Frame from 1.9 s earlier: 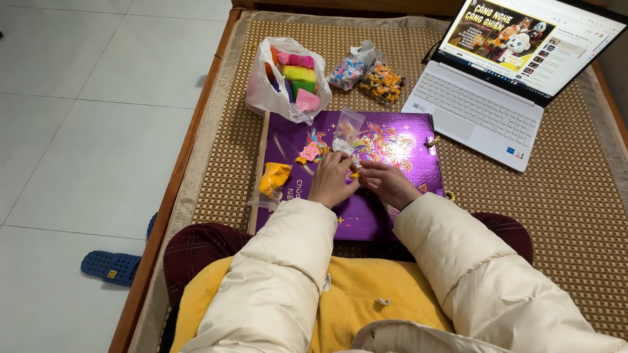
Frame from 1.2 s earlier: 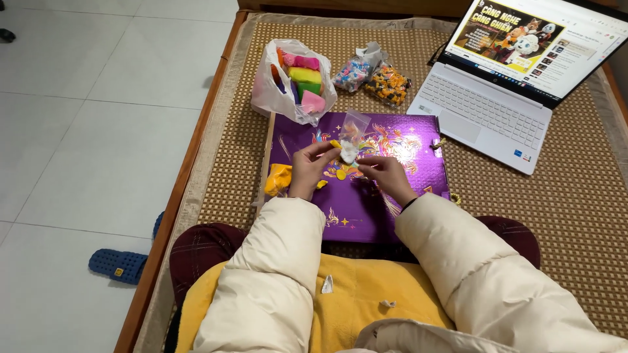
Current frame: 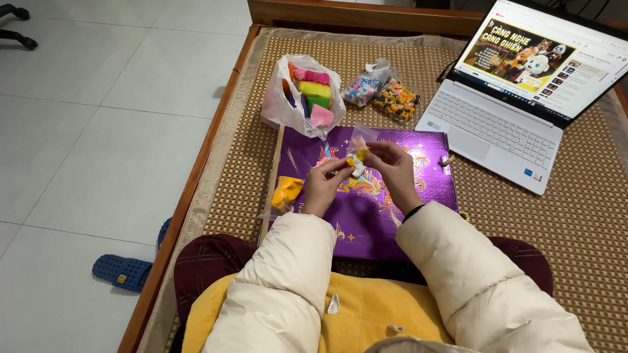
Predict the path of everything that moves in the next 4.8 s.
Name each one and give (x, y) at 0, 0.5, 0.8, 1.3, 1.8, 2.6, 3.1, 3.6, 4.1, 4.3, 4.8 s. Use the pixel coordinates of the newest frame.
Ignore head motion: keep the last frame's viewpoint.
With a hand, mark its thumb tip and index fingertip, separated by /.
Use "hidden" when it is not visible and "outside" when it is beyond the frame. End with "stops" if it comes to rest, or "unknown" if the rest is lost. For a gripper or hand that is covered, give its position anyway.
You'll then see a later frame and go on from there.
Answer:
yellow clay flower: (350, 162) (352, 161) (351, 159) (348, 154) (347, 154) (348, 155) (356, 183) (353, 191) stops
left hand: (353, 171)/(349, 157) (356, 171)/(352, 153) (353, 169)/(349, 156) (351, 164)/(344, 155) (351, 164)/(344, 155) (352, 165)/(343, 158) (353, 188)/(350, 183) (343, 195)/(339, 185) (346, 198)/(346, 191) (351, 201)/(350, 194) (349, 196)/(349, 196)
right hand: (364, 156)/(368, 144) (358, 160)/(359, 148) (356, 160)/(359, 148) (366, 156)/(362, 142) (372, 157)/(364, 145) (372, 156)/(361, 146) (389, 164)/(383, 158) (392, 169)/(388, 161) (365, 203)/(359, 188) (360, 205)/(355, 193) (355, 202)/(354, 198)

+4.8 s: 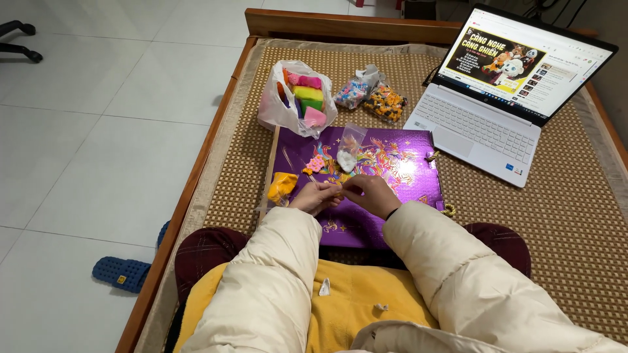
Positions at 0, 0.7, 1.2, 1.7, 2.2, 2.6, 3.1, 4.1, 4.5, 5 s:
small yellow clay lump: (341, 190) (325, 195) stops
small yellow clay piece: hidden (366, 163) hidden hidden hidden hidden hidden hidden (334, 174) (340, 173)
left hand: (340, 188)/(341, 189) (333, 201)/(333, 194) (310, 148)/(340, 143) (315, 176)/(332, 148) (302, 161)/(330, 136) (320, 171)/(332, 141) (338, 161)/(352, 140) (313, 181)/(311, 139) (311, 144)/(341, 132) (315, 143)/(350, 133)
right hand: (345, 192)/(344, 189) (362, 166)/(370, 160) (334, 172)/(332, 167) (324, 157)/(337, 117) (288, 215)/(282, 153) (305, 199)/(297, 145) (310, 183)/(308, 134) (313, 189)/(306, 146) (356, 162)/(351, 154) (339, 178)/(339, 169)

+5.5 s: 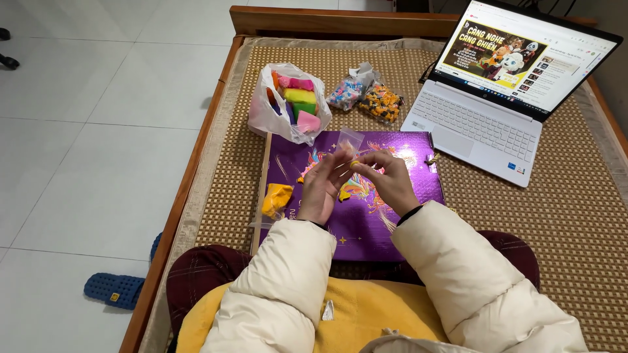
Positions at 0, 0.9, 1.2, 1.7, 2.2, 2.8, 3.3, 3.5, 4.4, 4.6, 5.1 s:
left hand: (329, 156)/(343, 152) (352, 170)/(348, 162) (351, 169)/(344, 158) (359, 174)/(354, 166) (351, 181)/(349, 175) (359, 183)/(354, 171) (349, 176)/(348, 172) (350, 181)/(352, 177) (352, 172)/(349, 167) (353, 176)/(353, 172) (359, 180)/(353, 174)
right hand: (354, 168)/(355, 165) (353, 170)/(353, 154) (355, 166)/(354, 162) (356, 164)/(353, 167) (353, 177)/(350, 167) (358, 165)/(355, 168) (356, 169)/(354, 153) (352, 180)/(350, 171) (366, 151)/(355, 151) (355, 170)/(353, 160) (358, 164)/(355, 166)

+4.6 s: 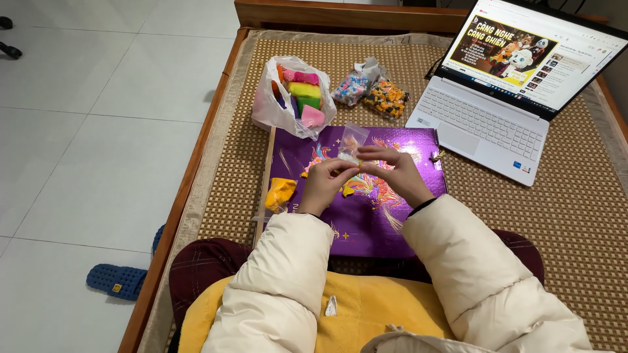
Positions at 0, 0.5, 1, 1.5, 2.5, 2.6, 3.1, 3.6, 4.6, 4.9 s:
yellow clay flower: (347, 190) (347, 190) (347, 190) (347, 190) (347, 190) (347, 189) (350, 161) (352, 155) stops
small yellow clay piece: (359, 164) (360, 166) (360, 168) (360, 161) (373, 159) (372, 160) (374, 161) (363, 155) hidden hidden
left hand: (358, 171)/(358, 168) (364, 176)/(358, 170) (358, 173)/(357, 170) (363, 175)/(359, 170) (337, 188)/(334, 187) (341, 191)/(338, 189) (348, 170)/(342, 163) (351, 164)/(345, 156) (355, 164)/(345, 154) (357, 164)/(349, 154)
right hand: (361, 165)/(358, 155) (363, 159)/(360, 161) (362, 166)/(359, 158) (361, 162)/(359, 165) (376, 153)/(374, 161) (376, 155)/(374, 162) (379, 156)/(378, 158) (370, 156)/(366, 155) (364, 158)/(360, 156) (364, 157)/(359, 158)

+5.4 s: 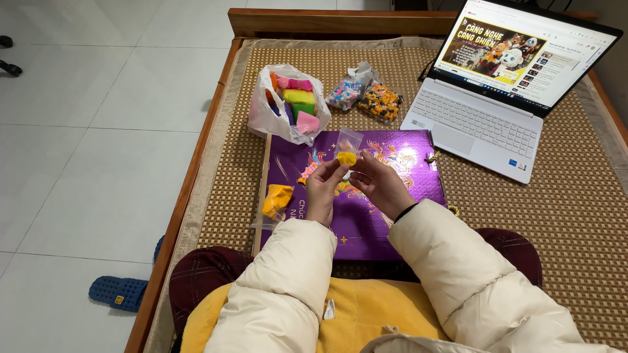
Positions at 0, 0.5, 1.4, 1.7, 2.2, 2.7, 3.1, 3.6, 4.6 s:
yellow clay flower: (346, 158) (346, 160) (354, 173) (349, 190) (344, 190) (344, 190) (344, 190) (344, 190) hidden
small yellow clay lump: hidden hidden hidden hidden (324, 205) (332, 194) (340, 184) (322, 189) hidden
left hand: (350, 166)/(343, 159) (352, 169)/(343, 160) (358, 182)/(349, 170) (351, 200)/(346, 190) (330, 214)/(327, 200) (344, 190)/(338, 188) (341, 188)/(341, 188) (325, 197)/(322, 194) (315, 170)/(346, 145)
right hand: (366, 149)/(355, 159) (367, 149)/(353, 162) (395, 140)/(379, 149) (395, 140)/(381, 148) (380, 151)/(373, 158) (344, 196)/(339, 184) (344, 191)/(342, 186) (360, 167)/(369, 164) (325, 176)/(333, 131)

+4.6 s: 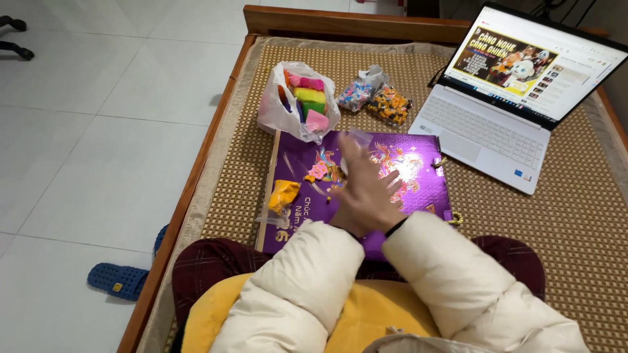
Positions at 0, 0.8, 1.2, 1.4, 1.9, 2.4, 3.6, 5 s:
tiny yellow clay ball: hidden hidden hidden (336, 187) (344, 182) hidden hidden (363, 171)
left hand: (322, 171)/(354, 147) (314, 204)/(332, 159) (321, 185)/(334, 147) (312, 158)/(340, 140) (326, 154)/(360, 145) (311, 158)/(342, 144) (321, 199)/(333, 150) (350, 165)/(353, 163)
right hand: (333, 178)/(344, 132) (322, 202)/(320, 162) (332, 189)/(328, 153) (349, 182)/(341, 172) (344, 187)/(341, 178) (337, 197)/(331, 189) (360, 168)/(358, 136) (366, 175)/(365, 173)

